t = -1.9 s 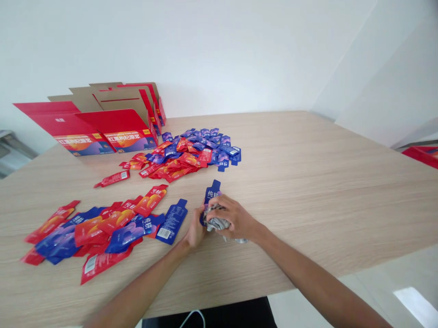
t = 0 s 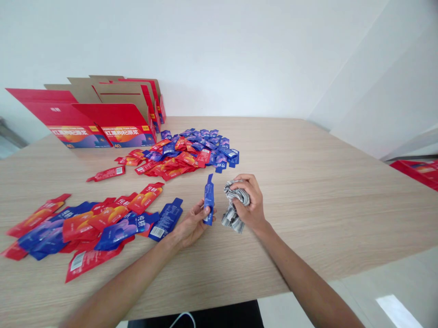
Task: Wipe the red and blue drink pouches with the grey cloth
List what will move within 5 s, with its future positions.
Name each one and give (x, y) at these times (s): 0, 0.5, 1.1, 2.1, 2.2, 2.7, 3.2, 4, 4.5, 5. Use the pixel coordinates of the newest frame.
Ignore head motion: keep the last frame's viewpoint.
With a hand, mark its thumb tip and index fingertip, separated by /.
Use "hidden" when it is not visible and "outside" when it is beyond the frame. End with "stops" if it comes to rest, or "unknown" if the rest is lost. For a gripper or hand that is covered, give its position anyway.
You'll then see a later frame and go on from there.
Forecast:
grey striped cloth: (235, 206) (223, 210) (226, 204) (216, 223) (218, 218) (235, 203) (237, 199) (237, 197) (236, 197) (234, 199)
blue drink pouch: (209, 200) (209, 204) (213, 209) (208, 201) (208, 203) (215, 202) (166, 197) (159, 201) stops
left hand: (211, 209)/(211, 202) (208, 203)/(211, 200) (210, 203)/(217, 202) (204, 201)/(209, 205) (205, 201)/(211, 203) (210, 207)/(216, 195) (168, 204)/(165, 191) (123, 175)/(121, 168) (113, 170)/(116, 165) (114, 162)/(117, 165)
right hand: (233, 195)/(230, 191) (216, 209)/(211, 205) (220, 202)/(214, 197) (209, 225)/(205, 221) (211, 219)/(207, 215) (233, 191)/(228, 185) (235, 190)/(230, 183) (234, 189)/(230, 183) (232, 190)/(228, 184) (230, 193)/(225, 187)

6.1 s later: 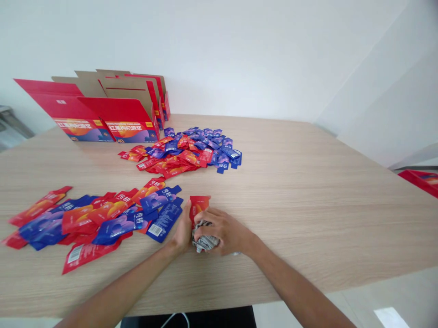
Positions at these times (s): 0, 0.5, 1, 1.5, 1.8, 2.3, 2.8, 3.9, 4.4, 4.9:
grey striped cloth: (206, 240) (234, 209) (230, 219) (219, 220) (224, 210) (214, 217) (229, 204) (233, 201) (237, 201) (221, 208)
red drink pouch: (199, 211) (199, 216) (197, 204) (208, 205) (210, 209) (213, 202) (212, 206) (213, 206) (208, 206) (209, 208)
left hand: (195, 198)/(208, 205) (196, 201)/(204, 196) (203, 205)/(195, 194) (201, 203)/(210, 202) (203, 205)/(214, 198) (203, 206)/(212, 199) (203, 205)/(212, 193) (203, 206)/(218, 204) (217, 222)/(214, 211) (208, 212)/(214, 199)
right hand: (201, 246)/(197, 241) (232, 196)/(229, 190) (226, 199)/(224, 194) (212, 221)/(205, 216) (219, 206)/(213, 199) (209, 219)/(202, 215) (225, 200)/(219, 193) (231, 196)/(227, 188) (237, 192)/(236, 185) (218, 207)/(210, 203)

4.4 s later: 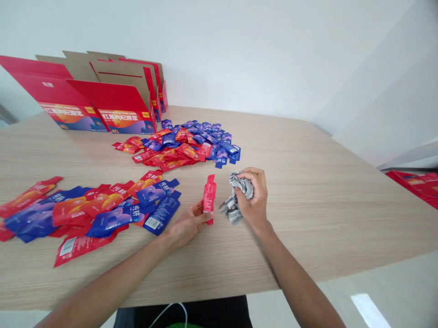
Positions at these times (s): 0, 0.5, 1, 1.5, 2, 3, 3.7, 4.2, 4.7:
grey striped cloth: (237, 195) (220, 202) (219, 208) (218, 214) (225, 207) (232, 200) (233, 200) (233, 197) (233, 195)
red drink pouch: (209, 199) (209, 201) (209, 201) (207, 198) (210, 201) (158, 187) (161, 209) (160, 204) (160, 204)
left hand: (216, 216)/(213, 205) (207, 205)/(212, 193) (204, 203)/(212, 193) (211, 211)/(212, 191) (211, 214)/(215, 193) (150, 191)/(163, 183) (166, 197)/(171, 189) (139, 147)/(140, 145) unknown
right hand: (237, 186)/(237, 179) (217, 201)/(209, 197) (214, 205)/(208, 200) (212, 210)/(205, 206) (219, 204)/(211, 198) (231, 191)/(226, 183) stops

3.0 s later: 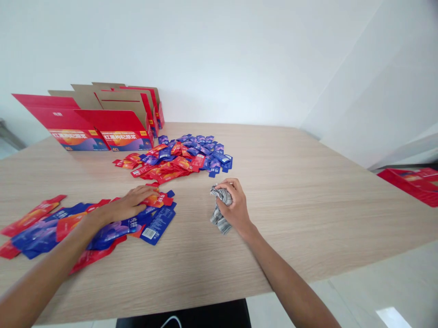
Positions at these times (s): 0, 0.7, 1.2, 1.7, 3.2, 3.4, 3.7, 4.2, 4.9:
grey striped cloth: (221, 206) (222, 206) (223, 204) (223, 202) (202, 207) (205, 210) (198, 227) (207, 213) (206, 215)
red drink pouch: (155, 199) (157, 219) (156, 215) stops
left hand: (147, 203)/(160, 195) (163, 208)/(168, 200) (138, 163)/(139, 161) unknown
right hand: (220, 198)/(215, 190) (220, 198)/(215, 192) (221, 197)/(216, 190) (221, 198)/(216, 190) (199, 210)/(192, 206) (202, 210)/(196, 205) (195, 234)/(190, 229) (202, 215)/(197, 209) (201, 218)/(197, 215)

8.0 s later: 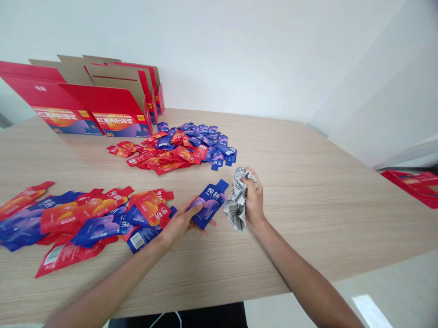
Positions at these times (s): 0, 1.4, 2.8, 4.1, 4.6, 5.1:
grey striped cloth: (237, 198) (211, 216) (211, 217) (221, 206) stops
blue drink pouch: (208, 203) (204, 201) (203, 203) (194, 196) (89, 171) (93, 185)
left hand: (207, 204)/(209, 198) (198, 201)/(206, 193) (197, 201)/(205, 194) (198, 197)/(195, 184) (103, 163)/(96, 167) (99, 181)/(105, 176)
right hand: (241, 178)/(242, 177) (204, 217)/(200, 212) (204, 218)/(201, 215) (216, 199)/(210, 193) stops

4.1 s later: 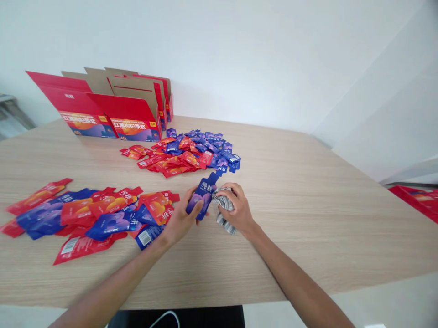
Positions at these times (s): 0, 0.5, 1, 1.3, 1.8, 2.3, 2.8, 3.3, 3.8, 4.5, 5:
grey striped cloth: (224, 209) (223, 210) (224, 208) (224, 207) (224, 208) (225, 209) (221, 208) (207, 229) (219, 210) (227, 204) (214, 218)
blue drink pouch: (203, 196) (119, 169) (116, 182) (121, 181) stops
red drink pouch: hidden hidden (150, 160) (150, 160) (160, 169) (176, 181) (209, 213) (205, 208) (206, 215) (207, 215) (205, 211)
left hand: (205, 199)/(201, 187) (119, 164)/(111, 167) (114, 180)/(117, 176) (148, 163)/(145, 157) unknown
right hand: (220, 203)/(215, 196) (219, 204)/(214, 198) (219, 204)/(215, 197) (220, 203)/(216, 197) (217, 205)/(215, 199) (218, 206)/(215, 199) (215, 207)/(211, 200) (203, 234)/(200, 228) (212, 212)/(208, 206) (222, 200)/(217, 196) (209, 221)/(205, 217)

